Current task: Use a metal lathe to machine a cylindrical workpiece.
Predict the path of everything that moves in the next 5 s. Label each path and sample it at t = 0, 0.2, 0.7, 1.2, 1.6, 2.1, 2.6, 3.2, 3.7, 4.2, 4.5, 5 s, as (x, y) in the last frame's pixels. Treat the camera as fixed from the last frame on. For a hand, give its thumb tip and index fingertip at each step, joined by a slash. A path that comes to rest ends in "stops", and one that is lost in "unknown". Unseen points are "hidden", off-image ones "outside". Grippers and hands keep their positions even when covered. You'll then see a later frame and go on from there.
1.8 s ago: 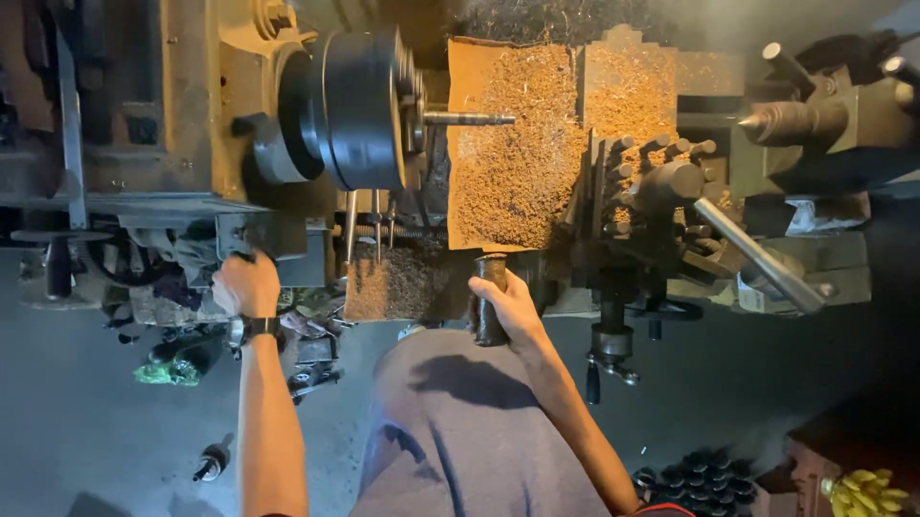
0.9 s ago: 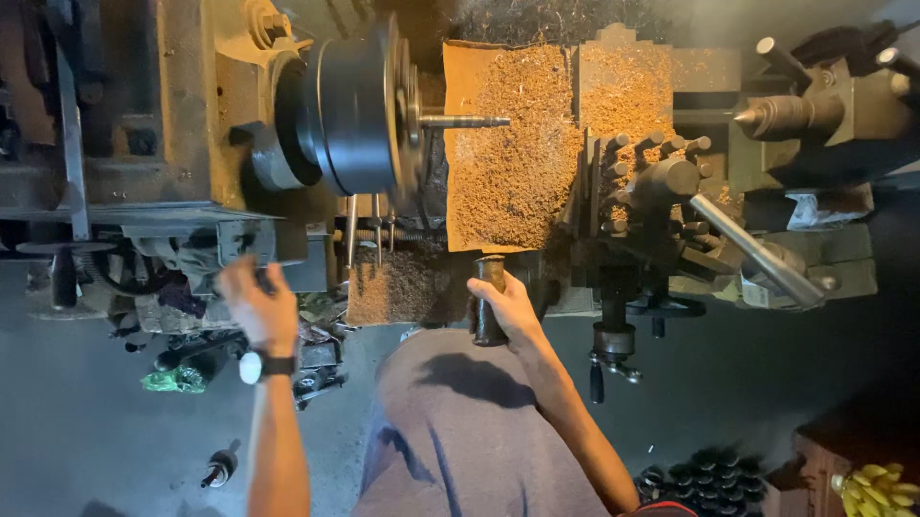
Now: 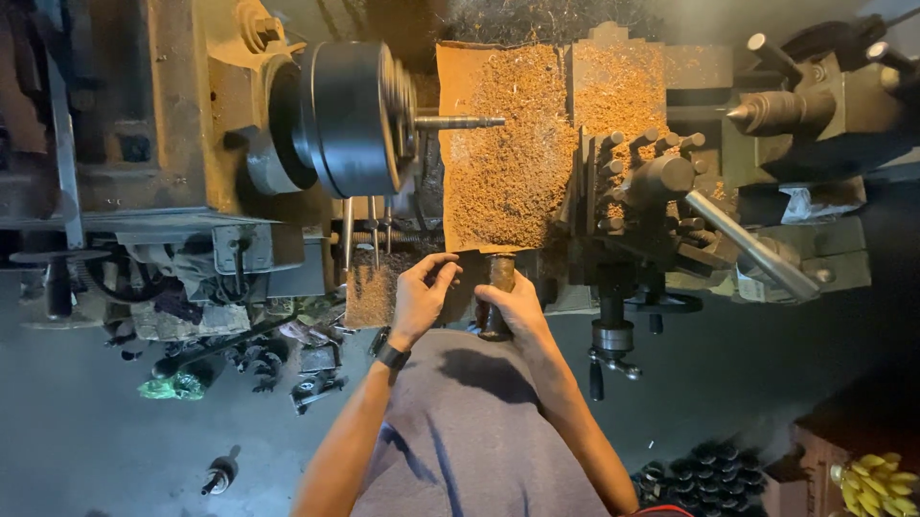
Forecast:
short thick metal cylinder: (497, 296) (497, 296) (496, 297) (498, 293) (500, 304) (532, 102) (499, 97) (505, 65) (521, 160) (479, 289) stops
left hand: (452, 266)/(456, 258) (450, 264)/(455, 257) (425, 221)/(403, 195) (373, 66)/(353, 28) (387, 48)/(375, 41) (493, 163)/(498, 153) (481, 138)/(484, 126) (480, 138)/(484, 130) (470, 174)/(478, 170) (267, 259)/(240, 264) (249, 269)/(218, 268) (301, 263)/(290, 254)
right hand: (480, 288)/(484, 276) (479, 288)/(484, 278) (477, 292)/(485, 284) (479, 293)/(484, 288) (482, 307)/(488, 290) (533, 130)/(528, 97) (522, 114)/(502, 73) (518, 96)/(507, 52) (502, 172)/(511, 148) (465, 290)/(471, 278) stops

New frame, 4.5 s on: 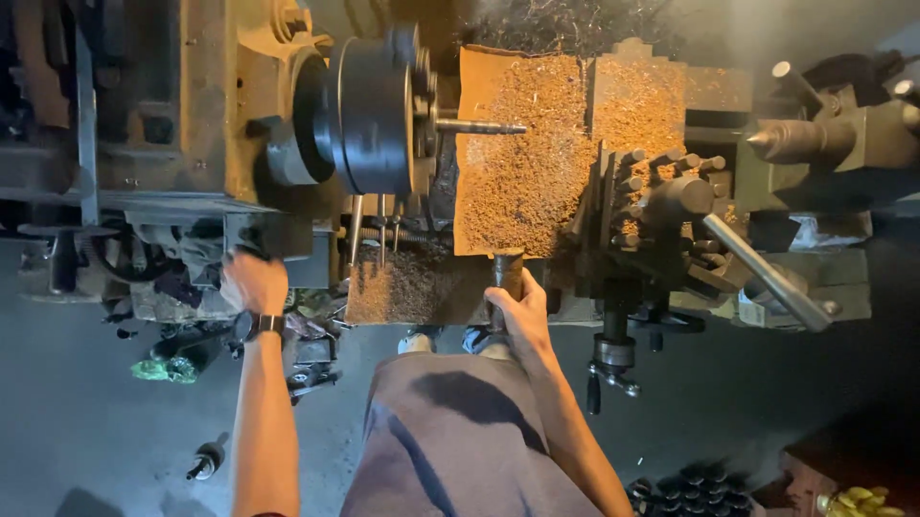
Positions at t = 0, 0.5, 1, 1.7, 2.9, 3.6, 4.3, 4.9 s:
short thick metal cylinder: (506, 290) (505, 290) (505, 288) (507, 292) (538, 92) (526, 103) (498, 286) (492, 297)
small black switch lever: (247, 248) (262, 249) (262, 249) (262, 249) (262, 249) (262, 249) (265, 254) (255, 250)
left hand: (269, 254)/(239, 252) (326, 251)/(316, 240) (426, 231)/(428, 215) (416, 123)/(398, 72) (510, 135)/(515, 126) (506, 136)/(511, 129) (265, 261)/(235, 262) (260, 267)/(248, 242)
right hand: (489, 292)/(495, 272) (489, 289)/(494, 273) (489, 291)/(496, 280) (490, 294)/(495, 280) (558, 117)/(541, 63) (547, 121)/(537, 71) (480, 283)/(487, 279) (474, 295)/(480, 289)

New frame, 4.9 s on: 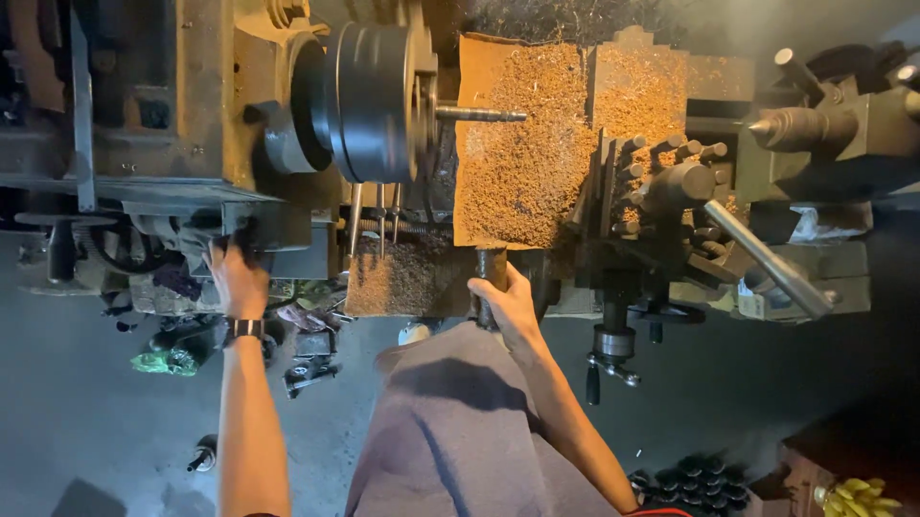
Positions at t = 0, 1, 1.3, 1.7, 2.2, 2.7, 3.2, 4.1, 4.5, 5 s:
short thick metal cylinder: (490, 284) (494, 286) (551, 208) (537, 92) (528, 92) (547, 70) (511, 261) (490, 279) (493, 276) (545, 237)
left hand: (254, 257)/(241, 231) (386, 52)/(366, 16) (467, 171)/(472, 168) (505, 127)/(510, 116) (501, 125)/(506, 117) (498, 128)/(501, 123) (305, 241)/(277, 240) (264, 238)/(235, 243) (267, 263)/(254, 243) (487, 274)/(488, 260)
right hand: (472, 283)/(478, 277) (479, 289)/(486, 279) (535, 235)/(539, 189) (554, 119)/(537, 62) (553, 104)/(530, 56) (547, 110)/(545, 50) (494, 261)/(501, 248) (472, 278)/(480, 268) (480, 269)/(484, 261) (520, 241)/(533, 225)

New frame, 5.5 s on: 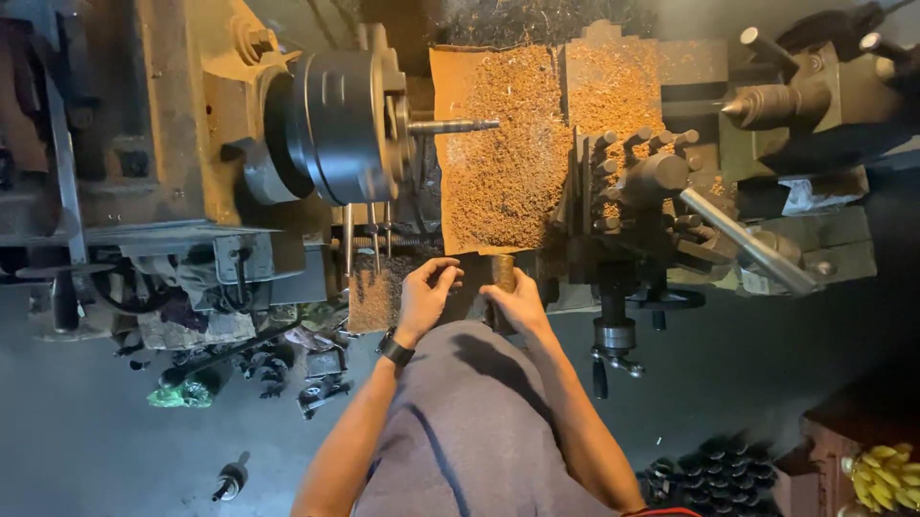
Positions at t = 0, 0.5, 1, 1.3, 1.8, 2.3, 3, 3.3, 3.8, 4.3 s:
short thick metal cylinder: (502, 290) (499, 294) (532, 235) (521, 123) (510, 80) (534, 96) (484, 302) stops
left hand: (452, 270)/(458, 263) (451, 256)/(457, 250) (473, 221)/(480, 218) (488, 154)/(495, 152) (486, 150)/(493, 143) (493, 154)/(501, 152) (249, 297)/(236, 301) (260, 279)/(254, 290) (286, 279)/(268, 263) (350, 217)/(346, 200)
right hand: (484, 288)/(492, 278) (481, 295)/(490, 286) (512, 253)/(521, 215) (541, 150)/(533, 110) (525, 109)/(517, 65) (533, 127)/(539, 101) (465, 305)/(472, 299) (468, 308)/(474, 304) stops

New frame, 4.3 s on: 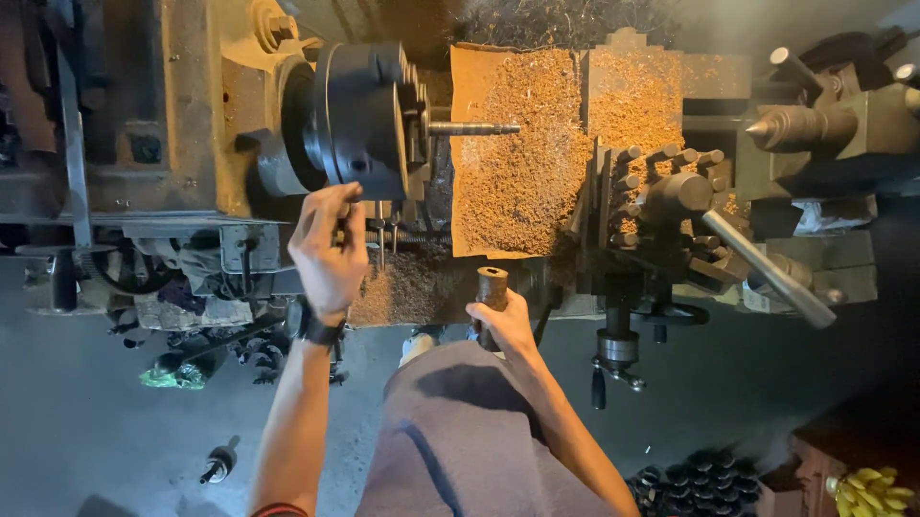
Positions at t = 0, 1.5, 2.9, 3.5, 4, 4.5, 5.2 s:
short thick metal cylinder: (490, 304) (511, 100) (480, 297) (666, 352) (690, 291) hidden hidden
T-handle chuck key: (381, 234) (381, 234) (381, 234) (381, 234) (381, 234) (382, 233) (335, 227)
left hand: (356, 208)/(353, 190) (494, 137)/(499, 126) (255, 279)/(234, 251) (597, 417)/(606, 398) (444, 317)/(441, 312) (384, 235)/(388, 252) (332, 207)/(342, 197)
right hand: (470, 308)/(478, 304) (543, 111)/(516, 64) (460, 301)/(468, 291) (662, 365)/(670, 340) (676, 279)/(680, 265) unknown

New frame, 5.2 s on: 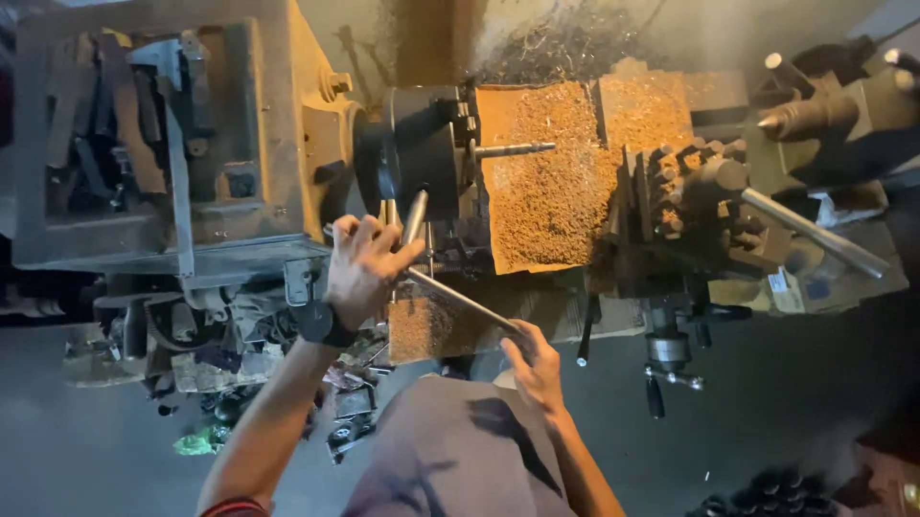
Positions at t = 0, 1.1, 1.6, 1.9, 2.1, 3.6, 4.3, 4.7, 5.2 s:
T-handle chuck key: (417, 273) (381, 126) (383, 131) (384, 140) (364, 144) (406, 199) (433, 162) (396, 78) (405, 93)
left hand: (406, 255)/(418, 245) (320, 148)/(274, 141) (318, 163)/(268, 144) (312, 200)/(267, 170) (290, 177)/(259, 148) (310, 241)/(293, 238) (437, 194)/(384, 156) (399, 84)/(370, 80) (408, 105)/(369, 81)
right hand: (506, 344)/(510, 325) (491, 151)/(484, 161) (483, 149)/(476, 163) (480, 146)/(474, 160) (473, 145)/(469, 157) (479, 142)/(478, 161) (479, 148)/(469, 163) stops

